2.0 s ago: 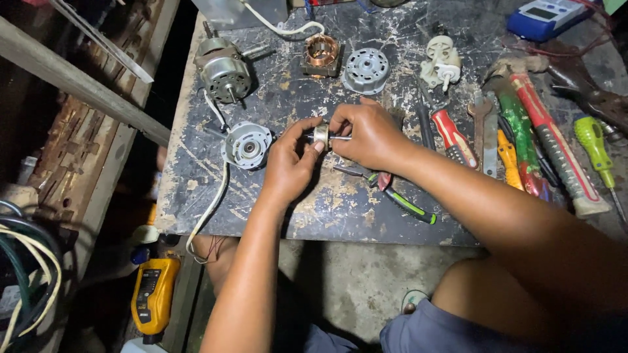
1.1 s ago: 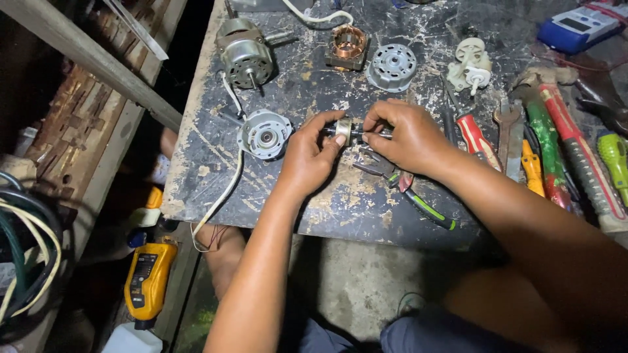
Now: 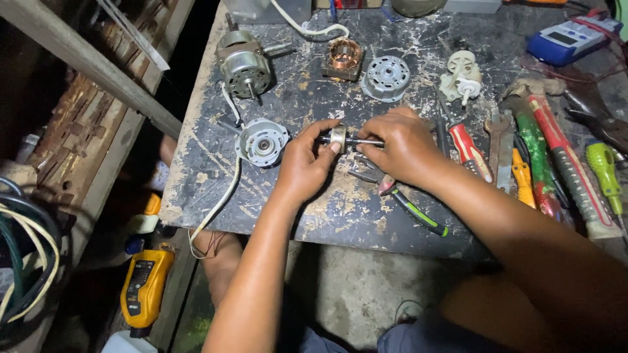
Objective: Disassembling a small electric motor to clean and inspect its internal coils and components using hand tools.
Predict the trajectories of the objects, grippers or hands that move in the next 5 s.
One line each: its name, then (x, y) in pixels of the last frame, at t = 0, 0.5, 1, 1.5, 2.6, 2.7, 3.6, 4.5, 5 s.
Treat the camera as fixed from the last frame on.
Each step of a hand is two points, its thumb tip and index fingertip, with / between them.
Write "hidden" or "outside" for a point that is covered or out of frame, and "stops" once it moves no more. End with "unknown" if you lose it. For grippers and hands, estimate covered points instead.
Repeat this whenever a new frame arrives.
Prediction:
left hand: (334, 149)/(337, 127) (335, 151)/(337, 128) (335, 152)/(338, 131) (332, 149)/(336, 128) (332, 155)/(328, 122) stops
right hand: (367, 145)/(364, 140) (372, 148)/(371, 141) (375, 146)/(375, 142) (363, 145)/(363, 139) (359, 144)/(362, 138) (367, 145)/(367, 136) (355, 146)/(352, 130) (364, 149)/(358, 132) (368, 151)/(362, 129)

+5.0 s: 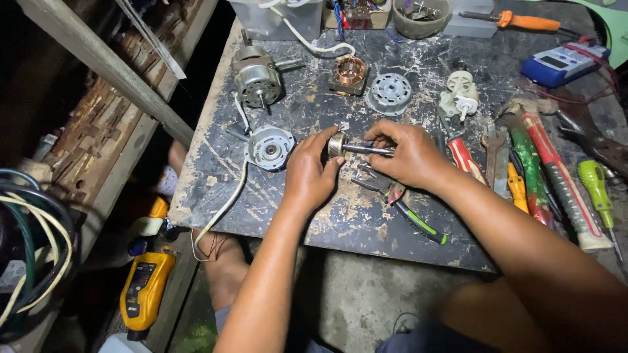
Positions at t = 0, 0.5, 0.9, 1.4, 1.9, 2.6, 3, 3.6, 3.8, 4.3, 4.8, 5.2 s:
right hand: (374, 161)/(370, 140) (378, 162)/(371, 135) (385, 155)/(380, 145) (379, 156)/(377, 143) (365, 156)/(359, 145) (367, 155)/(364, 152) (378, 159)/(377, 152) (371, 158)/(372, 152) (378, 158)/(379, 152) (376, 154)/(375, 151) (376, 157)/(377, 153) (368, 156)/(368, 152)

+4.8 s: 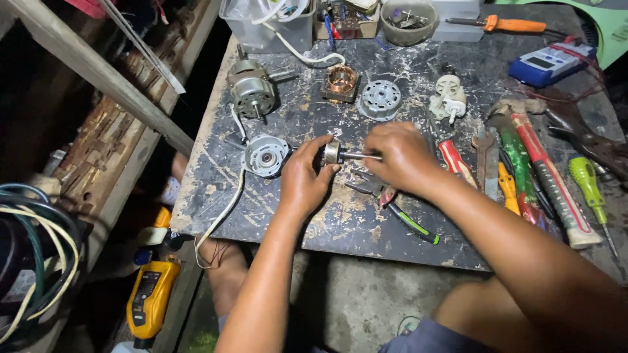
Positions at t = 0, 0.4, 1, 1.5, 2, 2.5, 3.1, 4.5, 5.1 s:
left hand: (337, 169)/(331, 140) (337, 168)/(334, 139) (341, 168)/(333, 138) (338, 160)/(328, 138) (339, 162)/(327, 138) (340, 159)/(329, 142) (339, 156)/(331, 141) (336, 153)/(332, 139) (339, 150)/(332, 139)
right hand: (370, 162)/(371, 158) (363, 160)/(362, 157) (379, 163)/(380, 159) (383, 162)/(383, 158) (383, 161)/(381, 156) (379, 163)/(378, 156) (374, 162)/(373, 157) (368, 160)/(366, 156) (357, 161)/(354, 155)

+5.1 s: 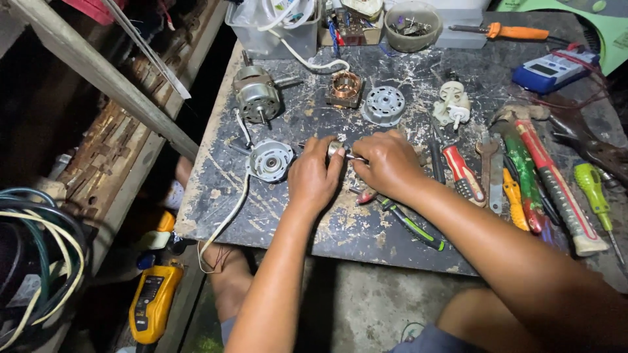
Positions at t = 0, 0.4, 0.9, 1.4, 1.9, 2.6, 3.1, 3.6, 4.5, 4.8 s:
small paintbrush with red-tipped handle: (368, 196) (368, 196) (368, 196) (368, 196) (368, 196) (368, 196) (368, 196) (368, 196) (387, 178) (421, 151)
left hand: (341, 152)/(334, 141) (339, 152)/(333, 141) (338, 154)/(333, 143) (337, 159)/(331, 149) stops
right hand: (358, 163)/(355, 157) (374, 164)/(372, 160) (375, 167)/(379, 161) (375, 168)/(376, 165) (367, 170)/(369, 165) (348, 168)/(348, 149) (347, 163)/(349, 158) (358, 164)/(359, 155) (408, 177)/(391, 163) (437, 156)/(429, 147)

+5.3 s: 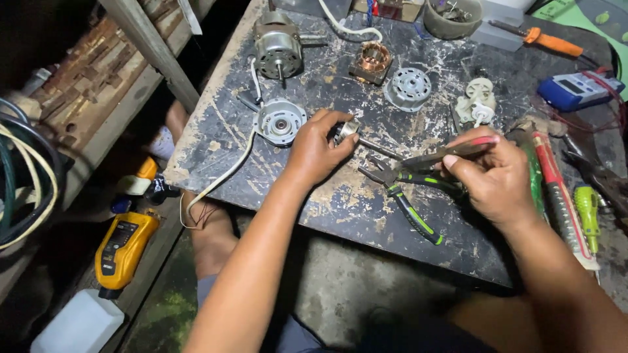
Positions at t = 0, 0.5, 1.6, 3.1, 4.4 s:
metal motor rotor with shaft: (349, 131) (351, 132) (355, 131) (361, 150) (362, 156)
small paintbrush with red-tipped handle: (446, 155) (448, 146) (415, 139) (440, 160) (468, 150)
left hand: (353, 139)/(350, 120) (358, 136)/(350, 119) (359, 138)/(353, 119) (365, 164)/(355, 148) (363, 169)/(356, 154)
right hand: (453, 163)/(451, 151) (455, 157)/(460, 141) (405, 131)/(404, 132) (426, 143)/(422, 144) (461, 135)/(455, 130)

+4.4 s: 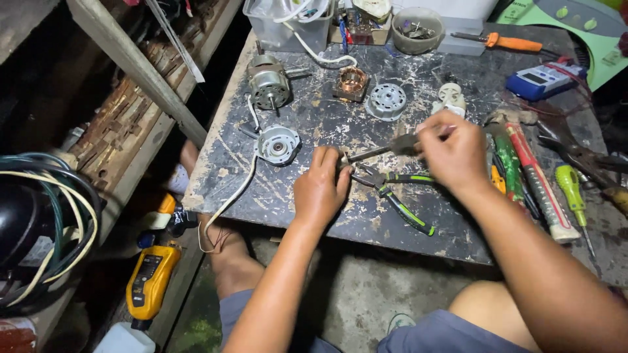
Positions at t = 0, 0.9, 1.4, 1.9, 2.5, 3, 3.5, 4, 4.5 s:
small paintbrush with red-tipped handle: (417, 140) (439, 147) (431, 143) (432, 138) (421, 143) (383, 135) (377, 144) stops
left hand: (347, 171)/(340, 159) (345, 171)/(341, 150) (310, 193)/(313, 177) (270, 210)/(281, 197) (354, 173)/(349, 151) (345, 174)/(336, 147) (346, 175)/(337, 147) (346, 170)/(334, 147) (341, 167)/(328, 144)
right hand: (427, 132)/(421, 129) (439, 147)/(437, 144) (431, 145)/(430, 142) (429, 145)/(429, 134) (419, 153)/(417, 140) (374, 140)/(375, 131) (373, 146)/(375, 138) stops

